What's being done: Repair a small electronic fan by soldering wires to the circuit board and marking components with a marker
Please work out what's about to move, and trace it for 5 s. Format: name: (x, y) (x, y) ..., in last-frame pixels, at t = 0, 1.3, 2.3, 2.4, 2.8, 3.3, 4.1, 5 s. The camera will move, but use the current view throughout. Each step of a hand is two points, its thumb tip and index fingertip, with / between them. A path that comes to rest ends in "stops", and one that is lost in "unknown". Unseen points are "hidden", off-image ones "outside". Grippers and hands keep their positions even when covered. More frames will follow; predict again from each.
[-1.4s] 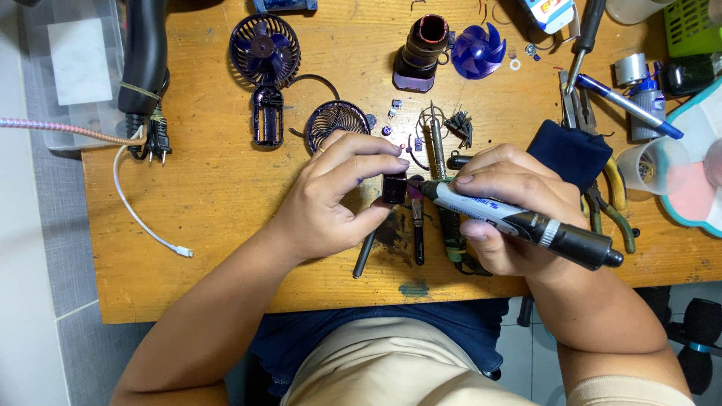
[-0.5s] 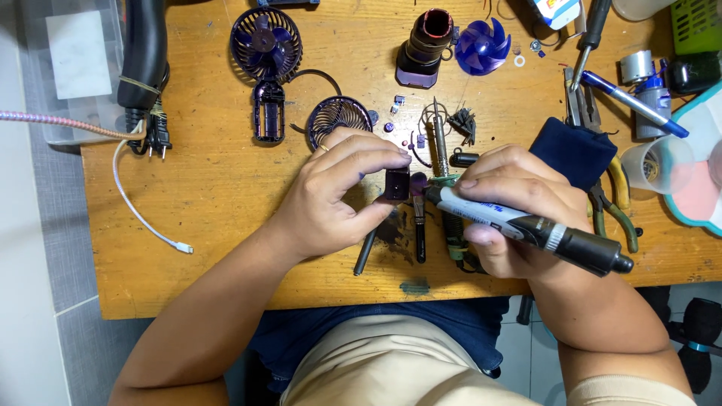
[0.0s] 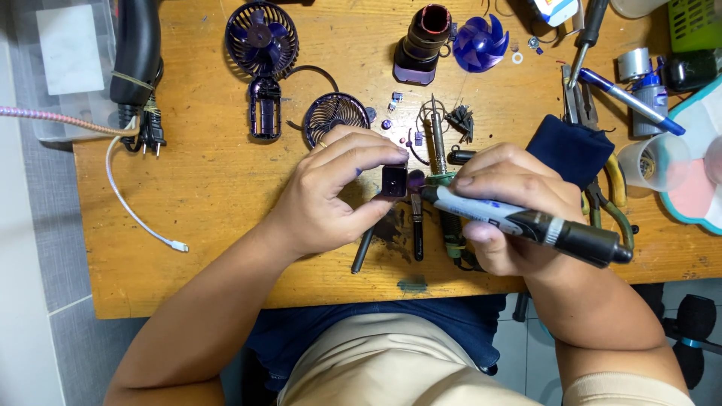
left hand: (394, 190)/(403, 158) (402, 191)/(399, 157) (400, 188)/(395, 152) (399, 186)/(395, 152) (397, 190)/(383, 128) (397, 189)/(381, 153) stops

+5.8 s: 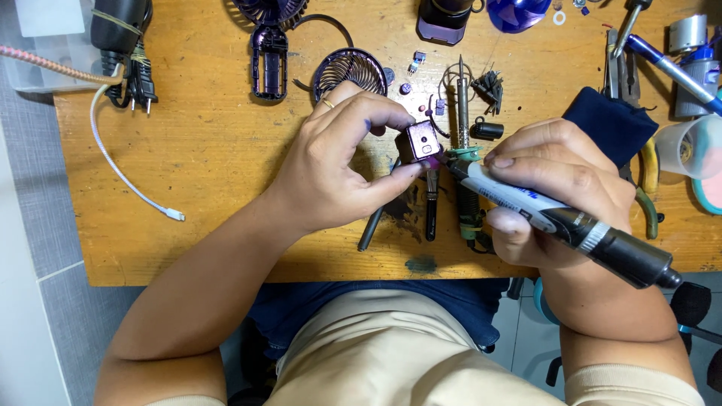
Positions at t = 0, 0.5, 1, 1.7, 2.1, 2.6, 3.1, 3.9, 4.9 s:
black and grey marker: (557, 219) (538, 225) (533, 224) (534, 225) (542, 221) (541, 222) (553, 217) (562, 207) (574, 222)
left hand: (418, 163)/(402, 124) (412, 159)/(402, 126) (406, 153)/(402, 122) (407, 153)/(409, 126) (409, 149)/(408, 122) (411, 149)/(412, 122) (411, 151)/(421, 129) (413, 144)/(424, 133) (410, 141)/(423, 135)
right hand: (494, 211)/(495, 163) (480, 223)/(479, 170) (476, 226)/(475, 174) (477, 220)/(477, 171) (481, 216)/(483, 170) (482, 219)/(483, 168) (489, 205)/(491, 162) (503, 202)/(497, 157) (510, 221)/(514, 171)

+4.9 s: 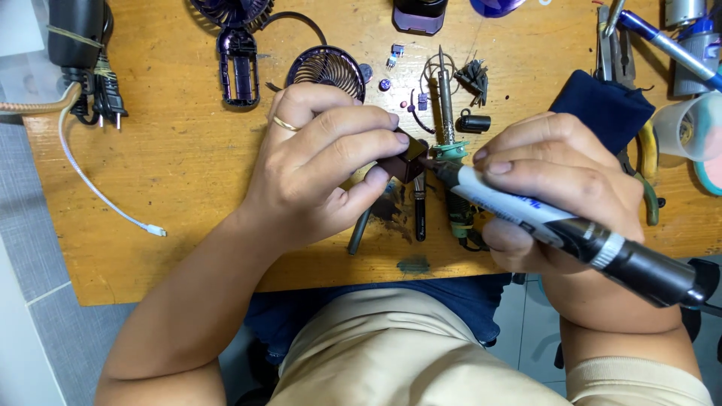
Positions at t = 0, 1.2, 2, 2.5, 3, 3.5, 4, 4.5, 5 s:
black and grey marker: (558, 229) (558, 207) (553, 210) (553, 199) (557, 194) stops
left hand: (388, 145)/(398, 140) (386, 170)/(384, 136) (392, 171)/(392, 138) (391, 165)/(390, 133) (389, 166)/(389, 131) (387, 167)/(391, 131) (390, 167)/(394, 131) stops
right hand: (492, 230)/(495, 175) (492, 214)/(488, 153) (485, 213)/(477, 166) (484, 204)/(475, 160) (489, 200)/(475, 151) (494, 204)/(481, 153) (492, 204)/(478, 158) (491, 199)/(475, 158) (487, 200)/(472, 158)

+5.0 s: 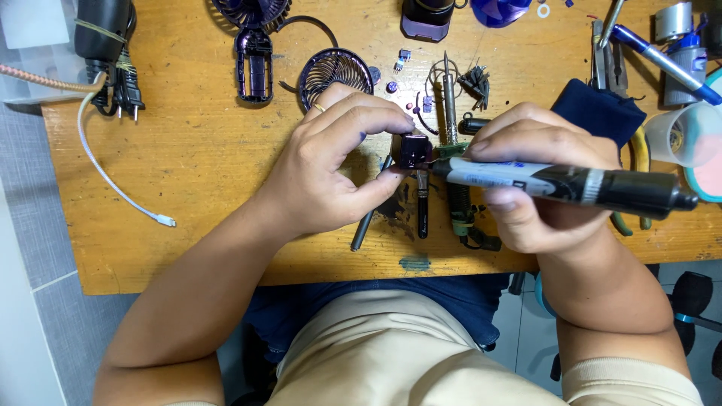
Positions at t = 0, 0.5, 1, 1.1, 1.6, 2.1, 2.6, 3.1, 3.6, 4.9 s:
black and grey marker: (557, 183) (567, 179) (559, 191) (554, 186) (557, 186) (559, 188) (553, 194) (547, 200) (544, 195) (545, 186)
right hand: (492, 188)/(477, 151) (503, 182)/(495, 136) (498, 192)/(490, 147) (495, 189)/(487, 144) (498, 187)/(491, 138) (501, 193)/(494, 142) (495, 196)/(487, 147) (488, 206)/(478, 159) (486, 204)/(475, 156) (489, 193)/(477, 143)

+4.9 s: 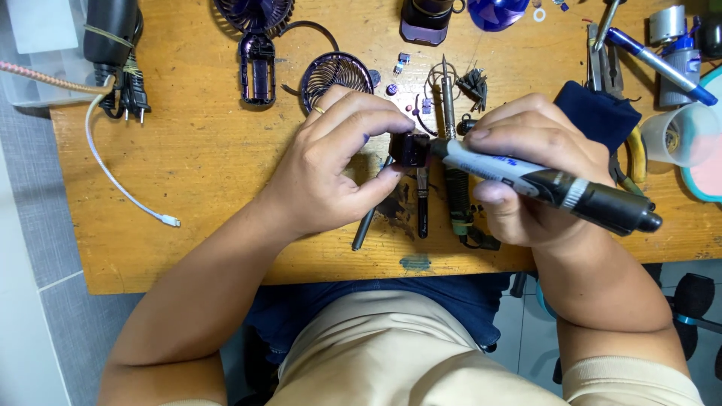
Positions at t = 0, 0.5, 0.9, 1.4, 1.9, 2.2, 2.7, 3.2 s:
right hand: (485, 190)/(474, 142) (483, 193)/(472, 146) (478, 189)/(468, 143) (479, 188)/(468, 142) (473, 188)/(464, 145) (468, 196)/(458, 154) (472, 192)/(460, 154) (485, 187)/(473, 139)

